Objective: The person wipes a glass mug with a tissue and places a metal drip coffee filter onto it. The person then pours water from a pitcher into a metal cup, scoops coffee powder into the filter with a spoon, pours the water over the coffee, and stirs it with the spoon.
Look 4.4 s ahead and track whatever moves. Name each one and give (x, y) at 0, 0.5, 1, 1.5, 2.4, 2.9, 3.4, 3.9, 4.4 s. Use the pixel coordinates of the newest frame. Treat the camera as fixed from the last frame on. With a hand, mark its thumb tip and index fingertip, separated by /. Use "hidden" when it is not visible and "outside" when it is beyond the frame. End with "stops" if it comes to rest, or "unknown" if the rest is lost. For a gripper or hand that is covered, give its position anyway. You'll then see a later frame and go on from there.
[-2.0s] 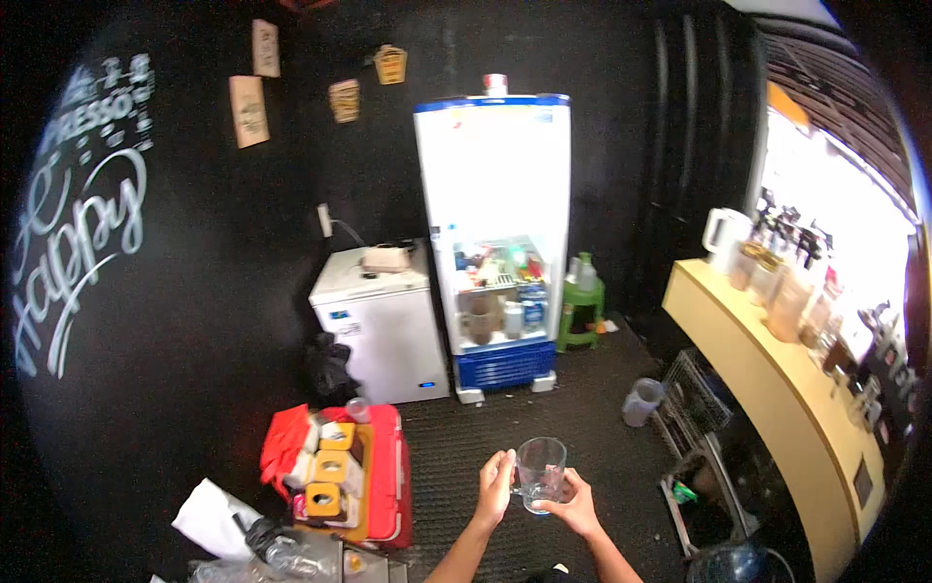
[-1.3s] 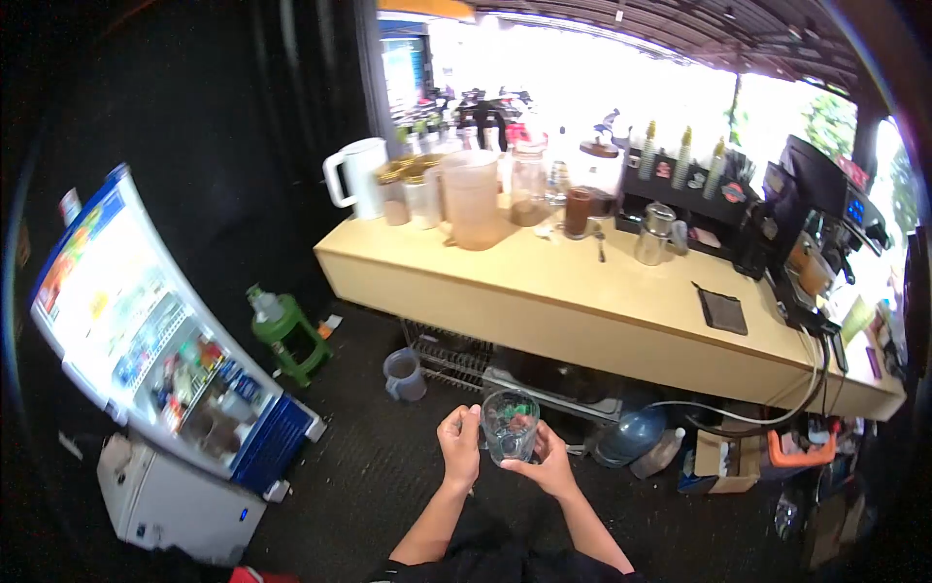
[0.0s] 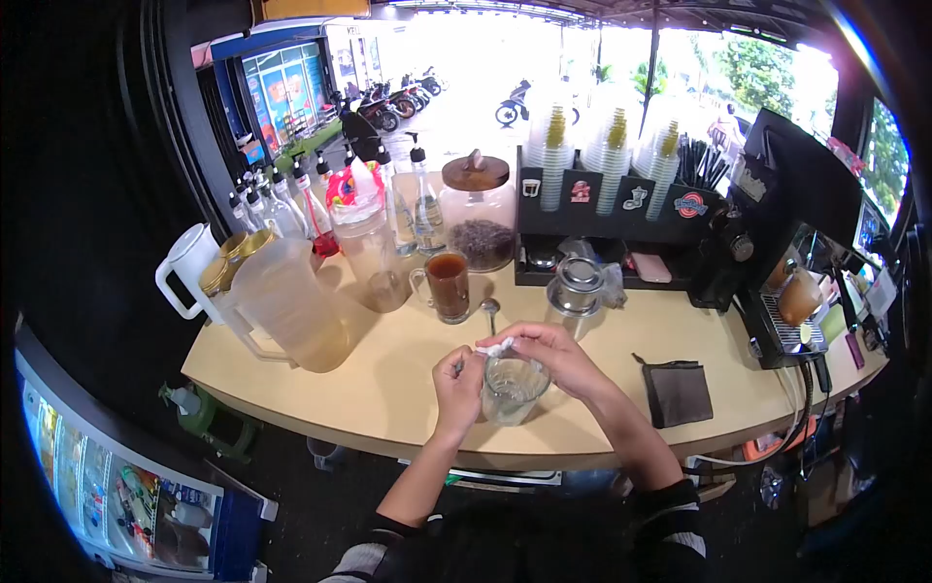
clear glass mug: (513, 388) (506, 387) (454, 366) (461, 363) (466, 359) (464, 370) (445, 382) (456, 369) (457, 376)
white tissue: (497, 348) (524, 370) (451, 374) (441, 345) (460, 365) (460, 376) (459, 384) (452, 359) (444, 331)
left hand: (478, 347)/(473, 377) (487, 351)/(470, 378) (436, 327)/(426, 355) (442, 320)/(439, 342) (435, 326)/(434, 348) (428, 321)/(440, 345) (404, 328)/(407, 360) (446, 347)/(429, 375) (423, 341)/(418, 371)
right hand: (510, 342)/(490, 345) (540, 369)/(529, 358) (482, 367)/(470, 370) (480, 345)/(460, 326) (480, 372)/(475, 356) (472, 331)/(450, 322) (489, 387)/(480, 369) (480, 370)/(475, 367) (481, 316)/(464, 321)

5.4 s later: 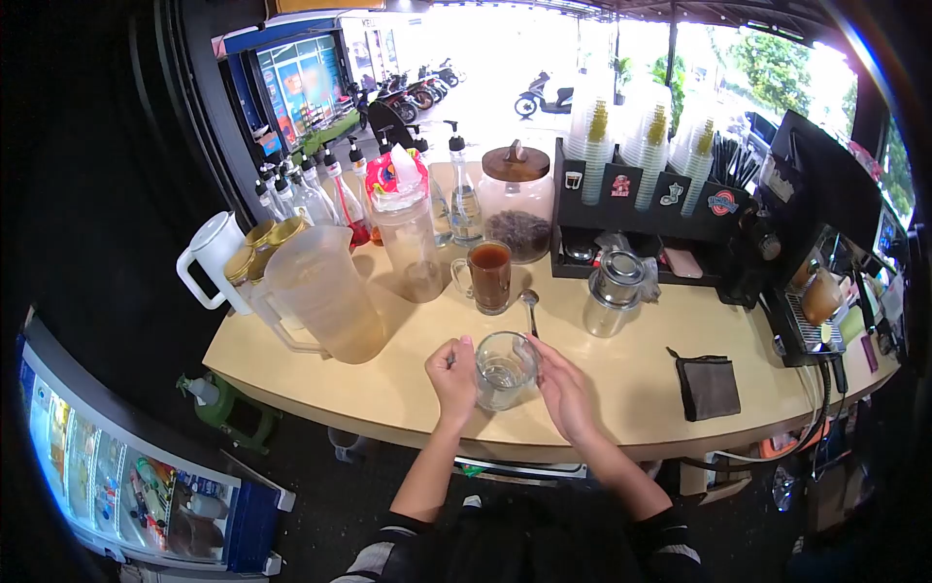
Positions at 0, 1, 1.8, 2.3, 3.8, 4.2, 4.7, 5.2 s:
white tissue: hidden (538, 367) (565, 362) (585, 366) (581, 359) stops
metal drip coffee filter: (617, 280) (617, 280) (617, 280) (617, 280) (518, 317) (511, 333) stops
round metal filter lid: (622, 267) (622, 267) (622, 267) (622, 267) (522, 295) (510, 311) (509, 297) (619, 279)
right hand: (545, 356)/(527, 337) (548, 360)/(536, 357) (567, 354)/(566, 346) (596, 363)/(593, 358) (526, 340)/(531, 258) (521, 350)/(507, 281) (515, 341)/(502, 268) (642, 288)/(615, 268)

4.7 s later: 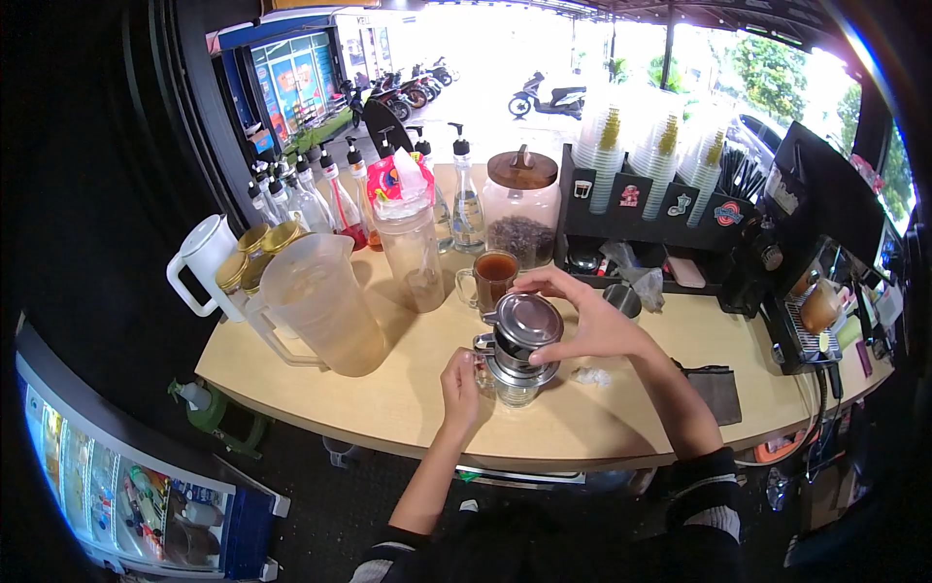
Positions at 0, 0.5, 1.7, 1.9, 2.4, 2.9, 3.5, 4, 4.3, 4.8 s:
white tissue: (591, 376) (591, 376) (598, 380) (620, 378) (589, 351) (585, 360) stops
round metal filter lid: (529, 319) (636, 299) (648, 357) stops
steel cup with spout and handle: (620, 303) (620, 303) (620, 303) (620, 303) (620, 303) (620, 303) (615, 328) (633, 295) (580, 285) (508, 310)
left hand: (467, 351)/(482, 366) (459, 350)/(465, 349) (449, 356)/(454, 354) (448, 357)/(453, 355) (451, 356)/(455, 356) (452, 356)/(457, 356) (454, 356)/(458, 355) (470, 371)/(462, 349) (471, 372)/(463, 349) (418, 374)/(409, 362)
right hand: (533, 363)/(519, 286) (659, 308)/(629, 284) (607, 392)/(596, 387) (627, 386)/(622, 382) (598, 360)/(598, 349) (616, 339)/(637, 285) (634, 309)/(632, 312) (639, 270)/(648, 271) (605, 255)/(616, 252) (609, 204)/(606, 230)

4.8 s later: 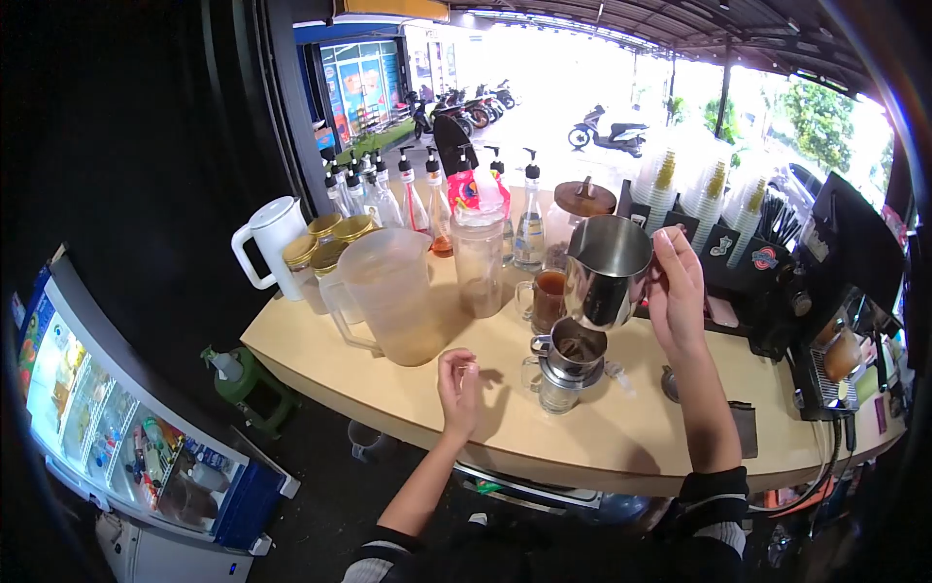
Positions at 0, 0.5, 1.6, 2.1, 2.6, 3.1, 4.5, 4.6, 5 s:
steel cup with spout and handle: (606, 271) (458, 363) (444, 362) (454, 362) (443, 359) (447, 354) (454, 360) stops
large translucent plastic pitcher: (393, 296) (393, 296) (367, 312) (381, 314) (363, 316) (364, 316) (374, 312) stops
left hand: (475, 366)/(468, 355) (360, 301)/(348, 288) (319, 264)/(337, 253) (343, 266)/(362, 257) (324, 267)/(341, 259) (331, 268)/(350, 262) (354, 265)/(367, 258) stops
right hand: (661, 232)/(657, 253) (506, 334)/(515, 343) (479, 348)/(486, 359) (483, 352)/(498, 361) (472, 348)/(484, 355) (473, 344)/(487, 351) (481, 349)/(490, 358) stops

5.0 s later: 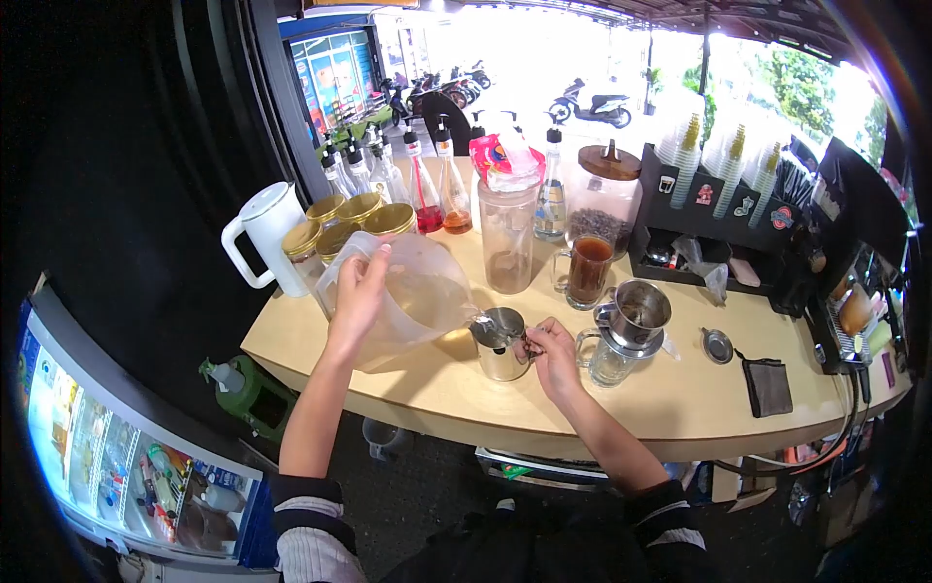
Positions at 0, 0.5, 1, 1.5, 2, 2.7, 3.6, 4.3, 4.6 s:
steel cup with spout and handle: (501, 343) (502, 343) (500, 343) (503, 341) (524, 341) (650, 381) (734, 297) (697, 269) (694, 268)
left hand: (384, 248)/(392, 238) (384, 249)/(392, 240) (374, 250)/(386, 241) (355, 238)/(372, 230) (346, 236)/(371, 227) (542, 336)/(530, 309) (645, 348)/(618, 292) stops
right hand: (530, 328)/(540, 336) (530, 329)/(541, 337) (529, 328)/(539, 339) (537, 325)/(550, 335) (562, 326)/(575, 329) (693, 365)/(700, 367) (766, 281)/(771, 285) (720, 249)/(734, 246) (716, 249)/(728, 244)

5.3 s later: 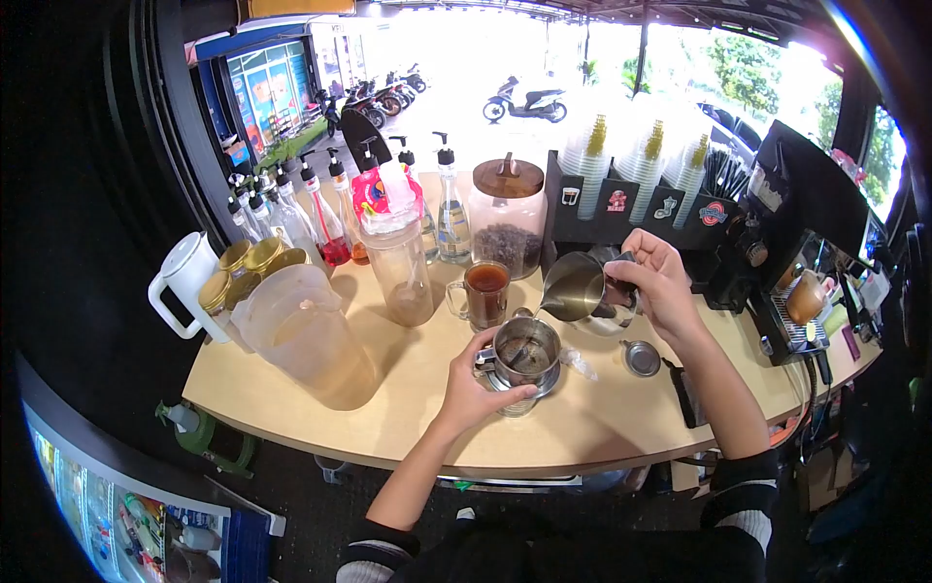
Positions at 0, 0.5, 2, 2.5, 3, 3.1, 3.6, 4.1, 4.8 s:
steel cup with spout and handle: (582, 290) (568, 289) (589, 287) (590, 300) (584, 318) (590, 322) (622, 370) (599, 370) (608, 340)
right hand: (609, 268)/(626, 260) (592, 261)/(612, 254) (614, 262)/(633, 260) (619, 272)/(640, 267) (615, 287)/(635, 279) (625, 292)/(645, 285) (653, 349)/(662, 350) (622, 360)/(630, 364) (541, 356)/(542, 348)

